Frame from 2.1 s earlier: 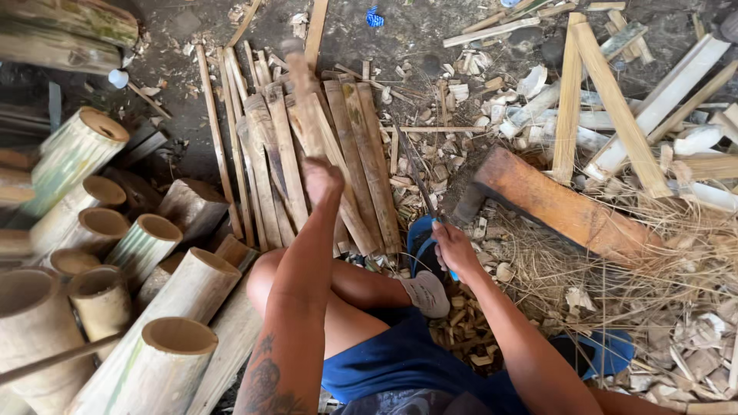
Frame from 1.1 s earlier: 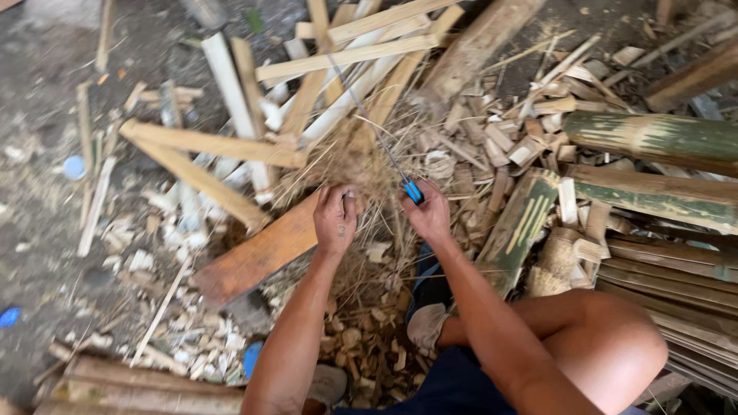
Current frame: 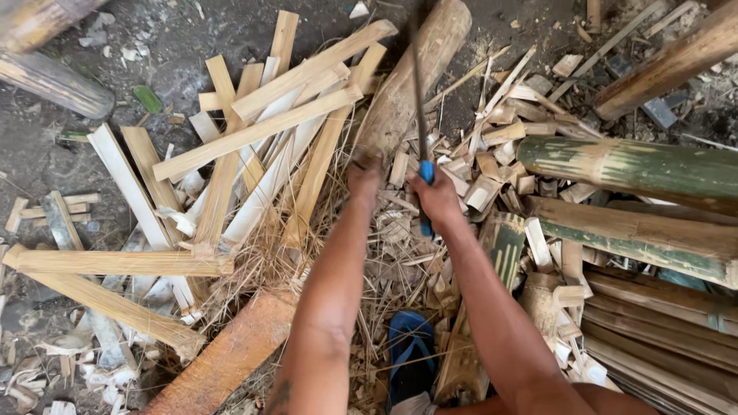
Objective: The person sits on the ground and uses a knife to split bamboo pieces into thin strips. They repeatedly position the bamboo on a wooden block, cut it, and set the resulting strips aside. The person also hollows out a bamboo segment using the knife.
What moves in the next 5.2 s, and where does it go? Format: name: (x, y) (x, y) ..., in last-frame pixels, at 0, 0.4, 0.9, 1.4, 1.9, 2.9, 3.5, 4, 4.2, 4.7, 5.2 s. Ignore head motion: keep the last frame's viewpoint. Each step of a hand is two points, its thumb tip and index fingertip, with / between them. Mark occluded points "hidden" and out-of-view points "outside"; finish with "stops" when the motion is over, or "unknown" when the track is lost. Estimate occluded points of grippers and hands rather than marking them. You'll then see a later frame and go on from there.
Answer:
long knife with blue handle: (421, 127) (466, 137) (490, 163) (450, 127) (192, 321) outside outside outside outside outside outside
thick hollow tan bamboo segment: (412, 83) (419, 118) (458, 161) (401, 116) (105, 281) outside outside outside (58, 389) (71, 400) outside
left hand: (375, 157)/(373, 161) (421, 199)/(415, 196) (460, 227)/(428, 215) (409, 243)/(360, 193) outside outside outside outside outside outside outside
right hand: (410, 175)/(415, 176) (457, 180)/(465, 187) (481, 194)/(470, 197) (448, 175)/(429, 173) (162, 333)/(147, 305) outside outside outside outside outside (174, 411)/(195, 400)

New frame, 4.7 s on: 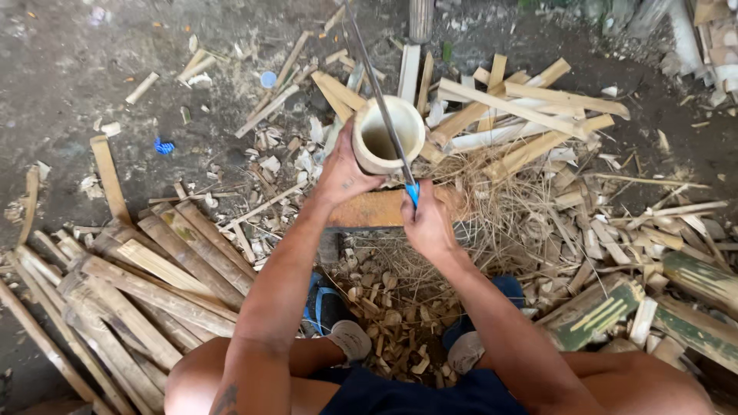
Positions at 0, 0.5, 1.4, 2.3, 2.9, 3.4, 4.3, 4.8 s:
long knife with blue handle: (389, 124) (383, 139) (395, 101) (400, 145) (387, 137) (380, 128) (396, 87) (381, 97)
thick hollow tan bamboo segment: (387, 141) (381, 144) (378, 123) (396, 136) (373, 142) (376, 137) (390, 124) (370, 119)
left hand: (388, 177)/(358, 104) (348, 123)/(362, 97) (340, 75)/(348, 73) (415, 168)/(357, 117) (377, 180)/(344, 109) (380, 177)/(345, 106) (360, 117)/(365, 90) (319, 72)/(310, 66)
right hand: (406, 188)/(412, 182) (422, 191)/(429, 197) (451, 126)/(455, 123) (389, 225)/(400, 193) (415, 207)/(420, 191) (408, 195)/(412, 187) (445, 151)/(443, 156) (442, 126)/(447, 121)

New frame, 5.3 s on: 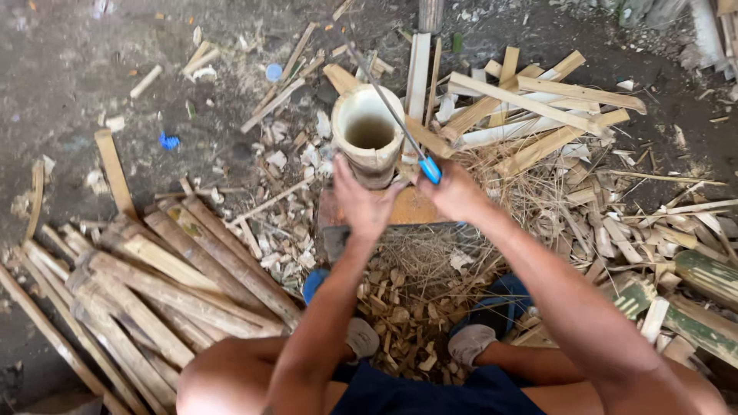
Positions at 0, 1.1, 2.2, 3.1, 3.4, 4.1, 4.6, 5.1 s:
long knife with blue handle: (394, 119) (459, 137) (393, 134) (425, 116) (390, 119) (394, 109) (386, 117) (391, 121)
thick hollow tan bamboo segment: (369, 138) (372, 145) (380, 149) (383, 139) (371, 135) (376, 128) (380, 125) (387, 140)
left hand: (407, 178)/(335, 149) (368, 184)/(340, 108) (332, 112)/(314, 100) (398, 177)/(354, 106) (382, 173)/(339, 99) (390, 167)/(342, 107) (388, 168)/(344, 104) (342, 90)/(353, 76)
right hand: (414, 173)/(420, 178) (439, 201)/(443, 195) (448, 173)/(455, 179) (431, 175)/(434, 157) (416, 185)/(415, 151) (416, 178)/(420, 163) (391, 181)/(397, 188) (433, 174)/(437, 180)

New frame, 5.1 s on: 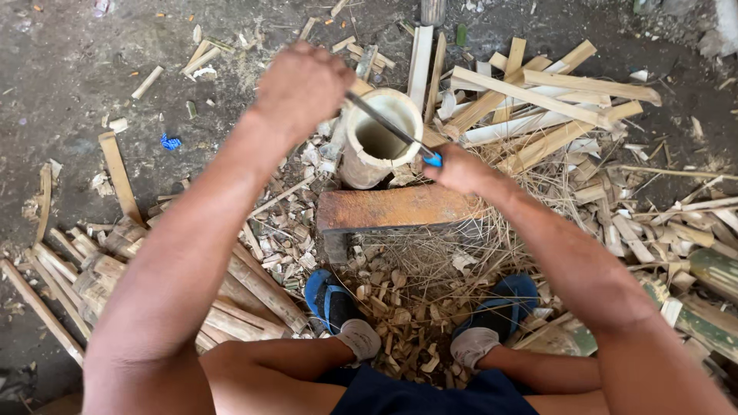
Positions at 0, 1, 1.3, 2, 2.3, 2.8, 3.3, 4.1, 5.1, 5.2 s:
long knife with blue handle: (381, 121) (356, 73) (344, 56) (417, 144) (392, 149) (359, 147) (408, 111) (377, 118) (406, 147) (411, 150)
thick hollow tan bamboo segment: (377, 141) (355, 109) (345, 101) (364, 157) (360, 155) (363, 163) (410, 139) (369, 134) (364, 147) (368, 144)
left hand: (326, 91)/(337, 77) (301, 59)/(291, 53) (288, 55)/(284, 41) (372, 193)/(326, 128) (361, 195)/(323, 123) (363, 204)/(328, 134) (424, 175)/(368, 118) (317, 94)/(309, 87) (384, 187)/(320, 121) (383, 191)/(327, 118)
right hand: (427, 174)/(431, 180) (410, 98)/(410, 88) (400, 75)/(407, 66) (436, 247)/(446, 218) (423, 240)/(436, 210) (399, 218)/(405, 210) (447, 184)/(450, 193) (430, 165)/(429, 164) (430, 237)/(435, 209) (437, 230)/(442, 204)

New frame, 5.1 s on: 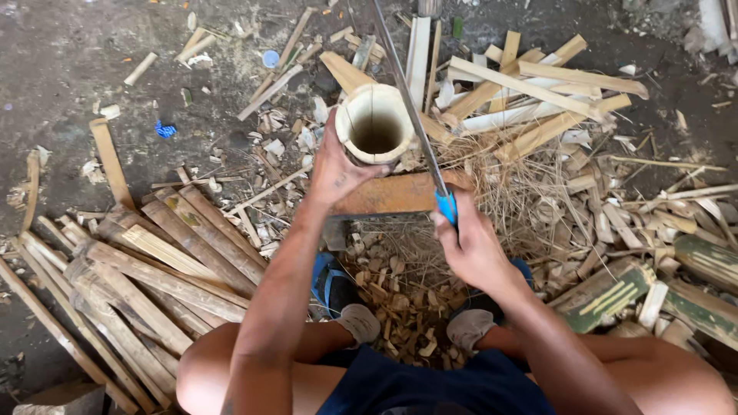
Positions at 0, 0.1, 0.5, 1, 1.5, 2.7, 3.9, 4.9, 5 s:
long knife with blue handle: (416, 127) (422, 131) (452, 120) (401, 89) (388, 72) (377, 97) (414, 122) (417, 109) (440, 89)
thick hollow tan bamboo segment: (374, 129) (378, 127) (380, 126) (376, 106) (378, 99) (370, 106) (381, 127) (412, 121) (431, 102)
left hand: (392, 169)/(331, 103) (390, 173)/(337, 99) (387, 173)/(341, 97) (389, 145)/(341, 59) (322, 112)/(274, 75) (307, 61)/(316, 62) (393, 172)/(352, 99) (422, 162)/(370, 92) (440, 139)/(388, 83)
right hand: (437, 215)/(442, 188) (444, 210)/(449, 184) (445, 188)/(450, 181) (428, 153)/(430, 144) (428, 147)/(429, 145) (429, 144)/(428, 148) (437, 202)/(445, 178) (438, 183)/(444, 194) (471, 162)/(469, 170)

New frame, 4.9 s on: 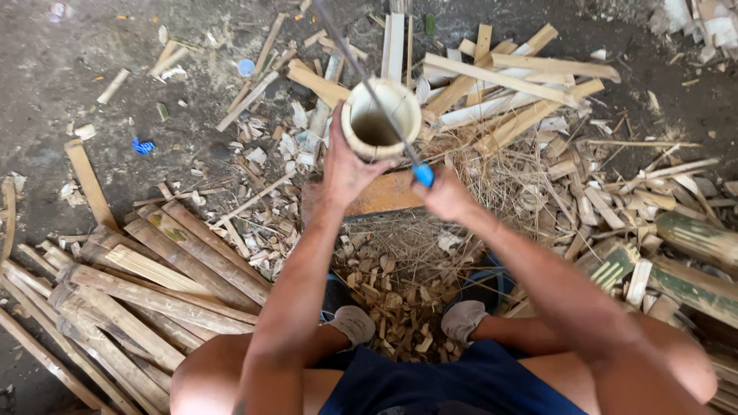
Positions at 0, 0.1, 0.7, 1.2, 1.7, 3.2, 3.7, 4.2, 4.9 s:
long knife with blue handle: (383, 113) (402, 92) (361, 133) (362, 127) (438, 124) (425, 250) (425, 250) (425, 250) hidden
thick hollow tan bamboo segment: (379, 124) (397, 105) (328, 141) (349, 134) (349, 135) (364, 125) (354, 111) (357, 155) (382, 140)
narrow bamboo strip: hidden hidden hidden hidden hidden hidden hidden (380, 166) (453, 214)
left hand: (394, 163)/(336, 101) (410, 139)/(353, 91) (356, 176)/(269, 126) (371, 174)/(305, 114) (370, 175)/(306, 116) (376, 153)/(316, 98) (380, 124)/(360, 108) (418, 57)/(414, 51) (439, 42)/(417, 35)
right hand: (414, 181)/(421, 192) (441, 158)/(441, 166) (400, 206)/(403, 185) (402, 201)/(408, 179) (421, 202)/(428, 189) (389, 186)/(401, 142) (376, 135)/(386, 112) (375, 118)/(392, 98) (418, 200)/(440, 187)

